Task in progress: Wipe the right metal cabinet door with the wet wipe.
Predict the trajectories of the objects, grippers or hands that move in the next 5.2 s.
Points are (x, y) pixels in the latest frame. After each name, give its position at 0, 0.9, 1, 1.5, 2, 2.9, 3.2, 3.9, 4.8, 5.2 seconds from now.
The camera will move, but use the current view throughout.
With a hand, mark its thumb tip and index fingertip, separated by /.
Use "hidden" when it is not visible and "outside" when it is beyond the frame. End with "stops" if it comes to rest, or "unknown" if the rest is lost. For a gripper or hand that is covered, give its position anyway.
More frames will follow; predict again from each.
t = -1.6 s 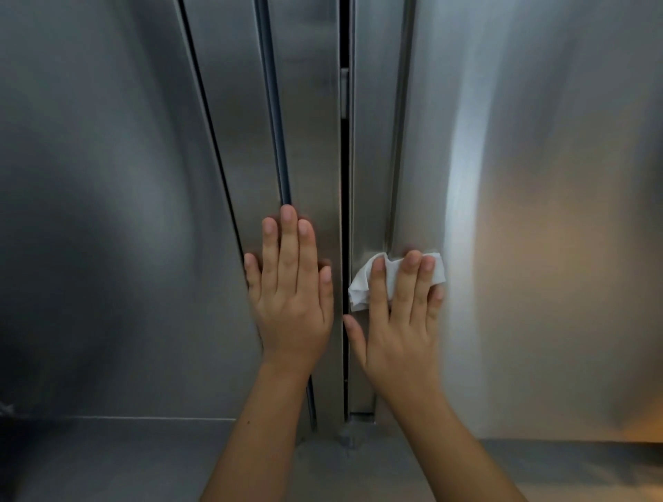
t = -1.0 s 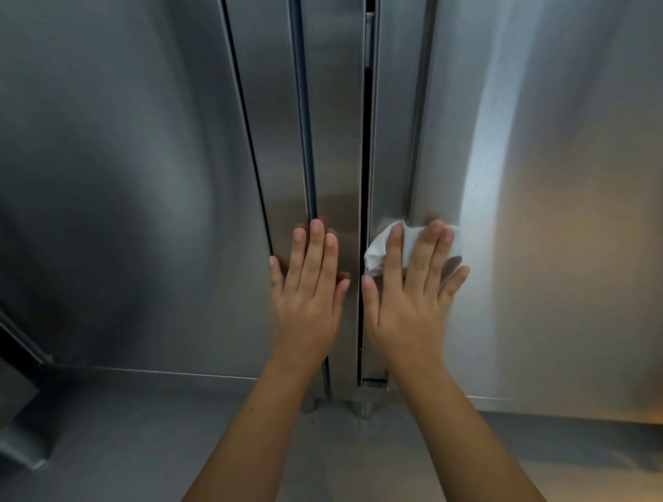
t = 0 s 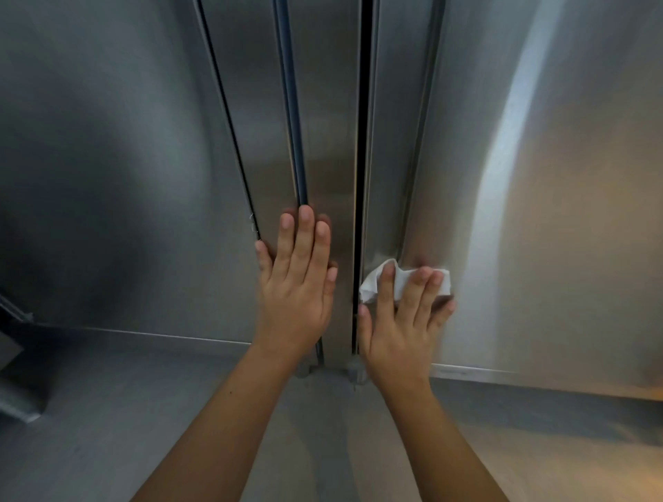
white wet wipe: (403, 282) (388, 346) (388, 351) (396, 305) (392, 331) (396, 303) (403, 274) (435, 113) hidden hidden
left hand: (329, 261)/(316, 217) (325, 260)/(313, 216) (326, 259)/(313, 214) (326, 260)/(312, 216) (328, 260)/(313, 218) (327, 260)/(314, 215) (328, 253)/(314, 201) (319, 57)/outside unknown
right hand: (366, 299)/(403, 260) (357, 361)/(384, 325) (361, 367)/(384, 330) (361, 320)/(394, 281) (361, 344)/(386, 310) (356, 316)/(394, 280) (361, 295)/(399, 247) (374, 154)/(429, 73) unknown

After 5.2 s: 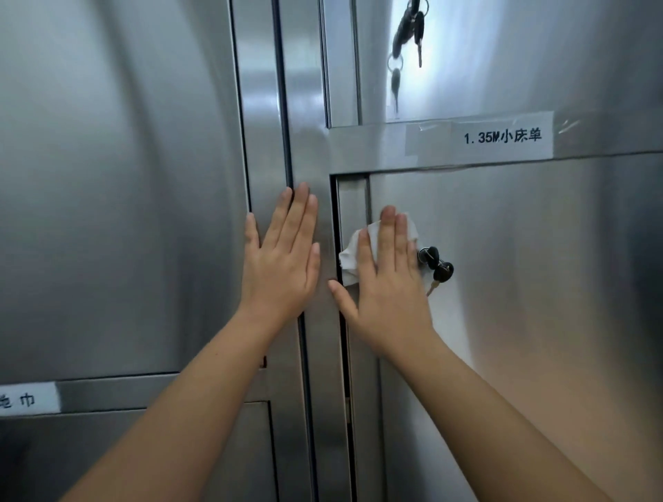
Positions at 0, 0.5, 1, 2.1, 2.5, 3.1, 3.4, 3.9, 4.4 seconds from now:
white wet wipe: (375, 246) (373, 207) (347, 209) (330, 198) (333, 215) (334, 199) (334, 205) (334, 208) (334, 211)
left hand: (311, 240)/(306, 195) (304, 239)/(298, 192) (304, 235)/(300, 188) (290, 233)/(285, 188) (284, 246)/(279, 201) stops
right hand: (331, 272)/(366, 215) (329, 235)/(373, 174) (308, 226)/(340, 179) (304, 237)/(317, 182) (306, 259)/(328, 205) (298, 251)/(328, 190) (303, 252)/(327, 193) (301, 263)/(325, 196) (303, 269)/(327, 197)

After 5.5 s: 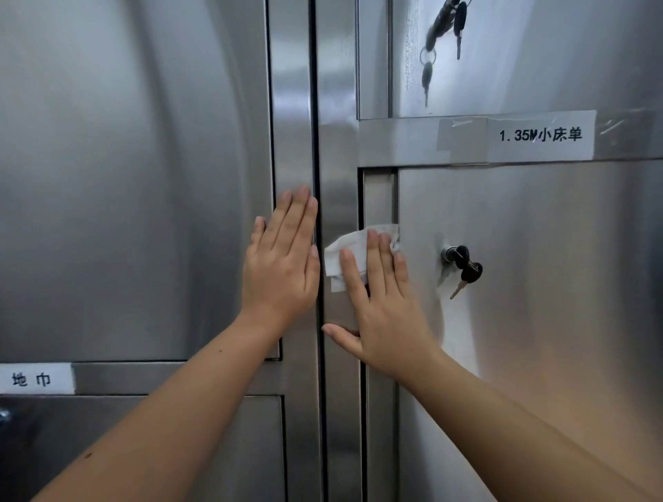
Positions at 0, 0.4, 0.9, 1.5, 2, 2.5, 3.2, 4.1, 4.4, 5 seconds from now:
white wet wipe: (360, 254) (361, 289) (363, 351) (365, 439) outside outside outside outside outside outside
left hand: (309, 242)/(306, 196) (310, 306)/(306, 265) (313, 370)/(303, 331) (318, 482)/(302, 447) outside outside outside outside stops
right hand: (322, 311)/(349, 242) (324, 344)/(351, 278) (328, 403)/(351, 339) (331, 486)/(351, 429) outside outside outside outside outside outside

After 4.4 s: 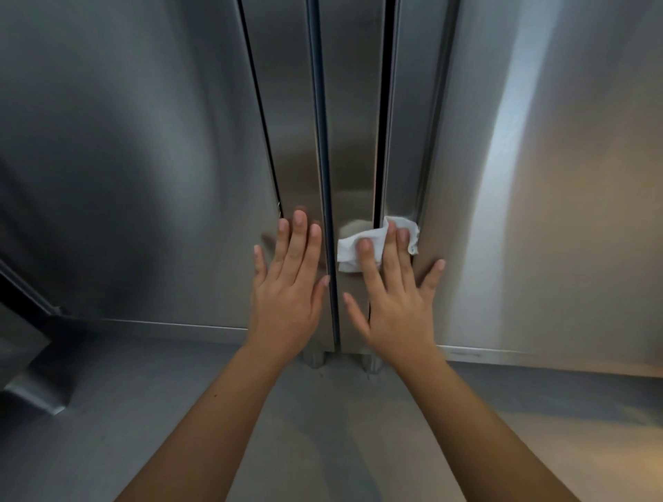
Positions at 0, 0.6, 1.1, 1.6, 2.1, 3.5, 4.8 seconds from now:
white wet wipe: (378, 243) (376, 314) (375, 324) (377, 285) (375, 331) (373, 260) (376, 332)
left hand: (323, 272)/(309, 219) (321, 270)/(309, 220) (318, 269)/(309, 220) (319, 268)/(303, 220) (318, 271)/(305, 220) (322, 273)/(305, 223) (358, 276)/(367, 238)
right hand: (346, 283)/(372, 228) (353, 348)/(374, 295) (355, 363)/(371, 311) (348, 321)/(379, 271) (351, 369)/(370, 321) (341, 293)/(360, 246) (376, 368)/(383, 333)

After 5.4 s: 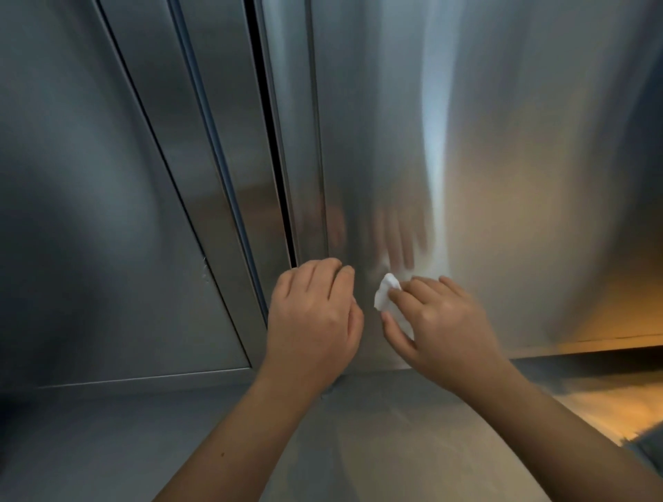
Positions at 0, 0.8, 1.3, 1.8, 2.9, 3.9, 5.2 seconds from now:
white wet wipe: (390, 298) outside hidden hidden hidden hidden hidden
left hand: (344, 290)/(342, 272) outside unknown
right hand: (390, 304)/(402, 303) outside unknown

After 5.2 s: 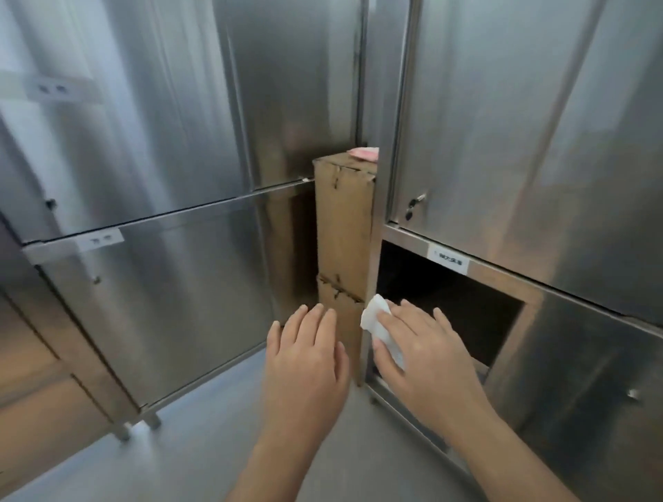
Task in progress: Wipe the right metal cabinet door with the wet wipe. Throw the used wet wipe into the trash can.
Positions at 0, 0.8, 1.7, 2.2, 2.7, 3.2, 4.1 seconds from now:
white wet wipe: (377, 322) (180, 273) outside outside outside hidden outside
left hand: (334, 356)/(329, 321) (152, 311)/(139, 288) outside outside unknown
right hand: (375, 347)/(380, 321) (187, 287)/(182, 272) outside outside outside unknown

